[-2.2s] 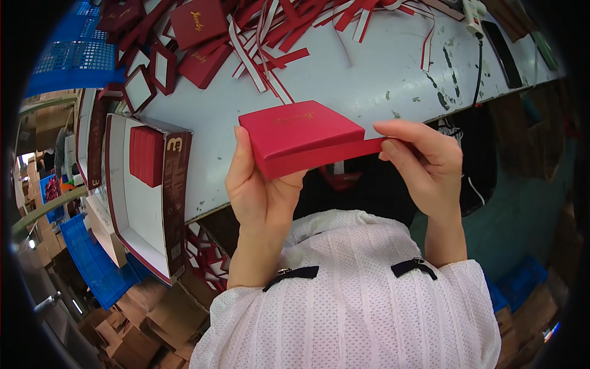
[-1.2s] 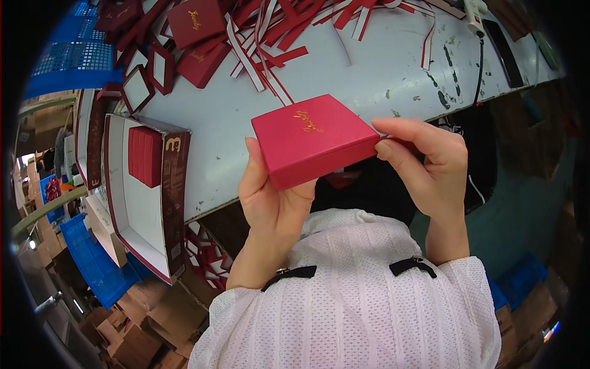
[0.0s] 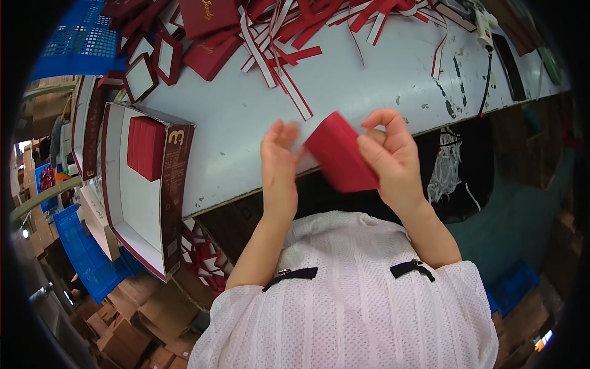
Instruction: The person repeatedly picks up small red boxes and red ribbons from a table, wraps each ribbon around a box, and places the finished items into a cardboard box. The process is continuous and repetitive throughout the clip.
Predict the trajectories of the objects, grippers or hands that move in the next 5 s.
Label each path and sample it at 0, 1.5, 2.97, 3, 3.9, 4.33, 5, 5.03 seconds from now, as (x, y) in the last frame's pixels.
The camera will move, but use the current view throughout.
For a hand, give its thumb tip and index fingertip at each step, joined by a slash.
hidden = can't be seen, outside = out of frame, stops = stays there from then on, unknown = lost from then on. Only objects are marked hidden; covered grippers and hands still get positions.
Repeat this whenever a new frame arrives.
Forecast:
red jewelry box lid: (341, 153) (128, 141) stops
red ribbon strip: (290, 89) (311, 110) (373, 140) (373, 139) (277, 192) (305, 207) (504, 271) (481, 262)
white backing strip: hidden hidden (402, 134) (402, 134) (411, 165) hidden hidden hidden
left hand: (280, 144)/(281, 123) (281, 142)/(289, 115) (322, 149)/(331, 146) (312, 151)/(321, 147) (178, 207)/(182, 219) (260, 236)/(269, 238) (178, 67)/(165, 68) (176, 68)/(167, 67)
right hand: (356, 150)/(358, 132) (341, 167)/(335, 155) (438, 134)/(433, 128) (452, 134)/(446, 127) (373, 180)/(376, 166) (440, 173)/(442, 152) (485, 259)/(472, 256) (469, 247)/(458, 247)

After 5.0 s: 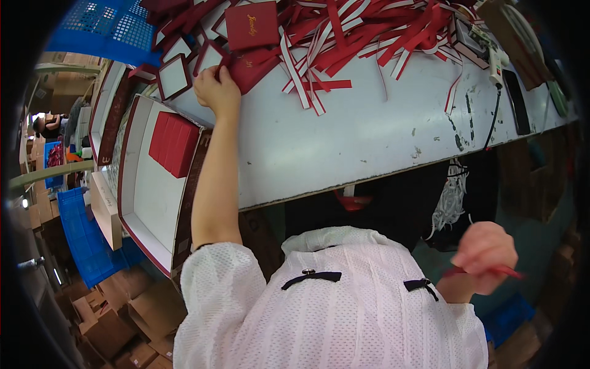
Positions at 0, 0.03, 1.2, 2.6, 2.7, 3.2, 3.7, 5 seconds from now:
red jewelry box lid: (210, 59) (215, 58) (362, 156) (351, 166) (357, 169) (364, 139) (362, 150) (364, 157)
red ribbon strip: (493, 269) (475, 265) (374, 180) (396, 178) (396, 183) (374, 166) (379, 166) (367, 177)
left hand: (222, 69)/(209, 67) (221, 70)/(212, 67) (364, 185)/(376, 163) (278, 163)/(301, 144) (284, 163)/(308, 149) (306, 139)/(332, 127) (294, 139)/(318, 132) (297, 148)/(323, 138)
right hand: (479, 270)/(468, 269) (466, 260)/(457, 261) (385, 195)/(395, 207) (414, 174)/(408, 160) (410, 173)/(403, 160) (415, 172)/(416, 160) (417, 163)/(416, 153) (410, 163)/(414, 146)

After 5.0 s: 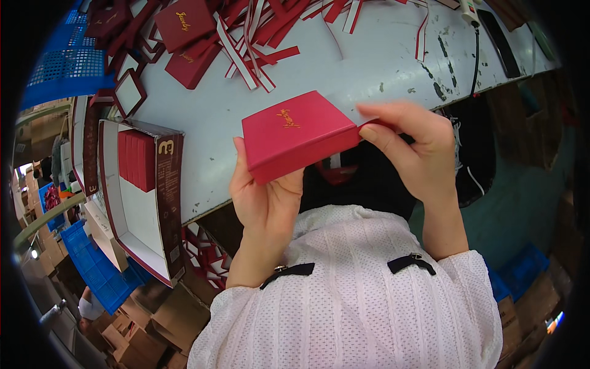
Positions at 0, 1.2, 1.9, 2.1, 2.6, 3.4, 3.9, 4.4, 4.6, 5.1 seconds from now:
red jewelry box lid: (298, 134) (307, 128) (314, 167) (295, 158) (267, 152) (257, 146) (257, 137) (259, 133) (262, 130) (105, 181)
red ribbon strip: (318, 154) (299, 140) (310, 194) (308, 163) (267, 143) (258, 138) (257, 129) (258, 122) (261, 117) (97, 181)
small round yellow tin: hidden hidden outside outside outside outside (400, 26) (409, 16) stops
left hand: (234, 142)/(255, 124) (274, 149)/(251, 103) (283, 186)/(280, 188) (250, 169)/(257, 176) (235, 153)/(244, 156) (226, 150)/(238, 137) (226, 147)/(237, 131) (227, 145)/(239, 127) (228, 145)/(240, 126) (88, 222)/(89, 206)
right hand: (371, 125)/(370, 103) (316, 149)/(322, 156) outside outside outside outside (404, 19)/(415, 24) (433, 10)/(431, 7) (425, 30)/(420, 26) (412, 80)/(406, 75)

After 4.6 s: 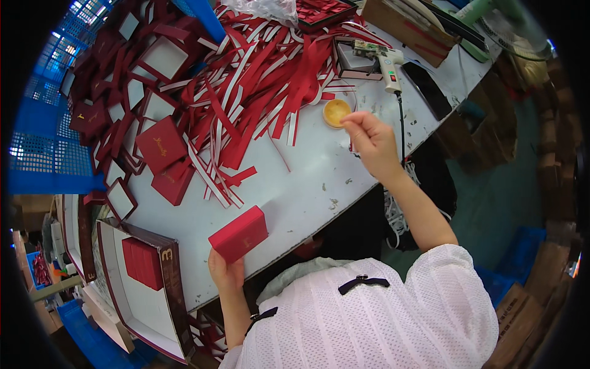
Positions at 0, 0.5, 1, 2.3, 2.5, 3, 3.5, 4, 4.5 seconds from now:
red jewelry box lid: (239, 234) (118, 281) (132, 249) (123, 257) stops
red jewelry box lid: (161, 146) (161, 146) (161, 146) (161, 146) (161, 146) (161, 146) (161, 146) (164, 138) (235, 197)
red ribbon strip: (236, 226) (114, 281) (126, 249) hidden hidden hidden hidden hidden hidden
red ribbon strip: hidden hidden hidden (361, 195) (364, 200) (279, 252) (309, 252) (374, 277) (289, 222)
white backing strip: hidden hidden hidden (277, 231) (296, 237) (391, 206) hidden hidden hidden
left hand: (216, 252)/(222, 235) (110, 314)/(109, 301) (119, 258)/(126, 250) (281, 238)/(285, 244) (295, 243)/(297, 246) (190, 274)/(190, 270) (295, 258)/(308, 253) (167, 147)/(146, 147) (204, 209)/(214, 186)
right hand: (349, 127)/(344, 125) (344, 174)/(339, 172) (329, 185)/(323, 186) (296, 238)/(291, 231) (314, 239)/(314, 239) (429, 192)/(426, 188) (318, 248)/(320, 226) (454, 250)/(423, 265) (297, 230)/(302, 249)

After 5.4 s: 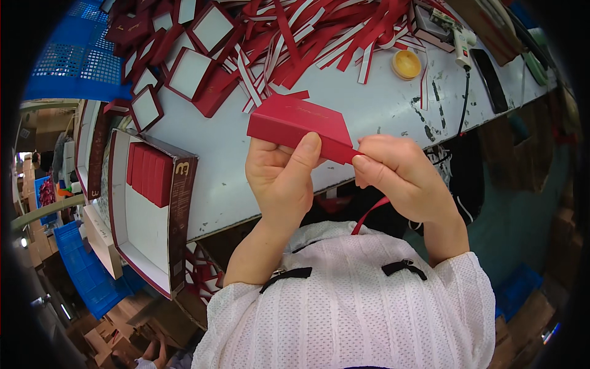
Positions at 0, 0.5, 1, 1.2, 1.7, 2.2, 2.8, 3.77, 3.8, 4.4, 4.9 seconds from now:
red jewelry box lid: (298, 125) (285, 123) (294, 134) (267, 127) (294, 131) (297, 131) (293, 130) (300, 138) (302, 140) (307, 141) (319, 158)
red ribbon strip: (345, 153) (327, 136) (319, 146) (318, 156) (319, 147) (331, 154) (332, 149) (323, 153) (323, 154) (346, 170) (344, 166)
left hand: (305, 137)/(299, 115) (229, 140)/(240, 122) (220, 148)/(233, 128) (257, 153)/(264, 121) (227, 139)/(245, 124) (253, 126)/(288, 110) (250, 129)/(291, 112) (239, 129)/(263, 123) (239, 129)/(264, 123) (245, 140)/(276, 125) (285, 132)/(325, 123)
right hand: (360, 161)/(366, 178) (376, 122)/(359, 102) (363, 122)/(349, 107) (335, 159)/(329, 138) (365, 129)/(356, 115) (353, 164)/(346, 147) (358, 153)/(352, 130) (376, 133)/(367, 119) (374, 132)/(366, 118) (394, 141)/(395, 112) (348, 171)/(372, 124)

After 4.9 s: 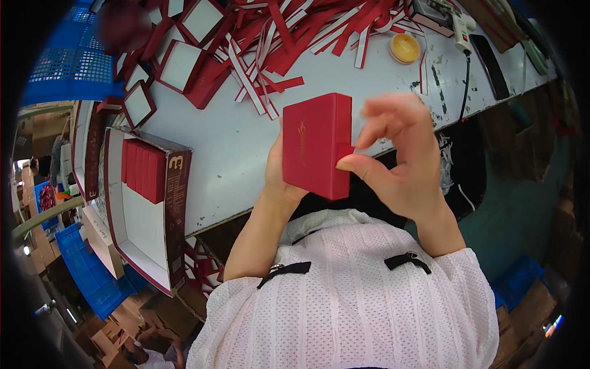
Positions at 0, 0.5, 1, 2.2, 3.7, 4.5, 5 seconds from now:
red jewelry box lid: (315, 144) (300, 141) (301, 150) (101, 177) (113, 164) stops
red ribbon strip: (343, 152) (332, 147) (331, 149) (98, 179) hidden hidden hidden
red ribbon strip: hidden hidden hidden (255, 66) (305, 108) (336, 187) (337, 161)
white backing strip: hidden hidden hidden hidden (332, 172) (336, 191) (408, 150)
left hand: (280, 119)/(322, 108) (262, 121)/(302, 112) (265, 123)/(302, 120) (92, 196)/(97, 187) (306, 165)/(304, 164) (328, 159)/(327, 158) (262, 173)/(268, 168)
right hand: (347, 158)/(372, 106) (332, 169)/(322, 132) (337, 160)/(323, 156) (272, 100)/(259, 100) (329, 192)/(344, 183) (347, 168)/(348, 164) (447, 153)/(444, 148)

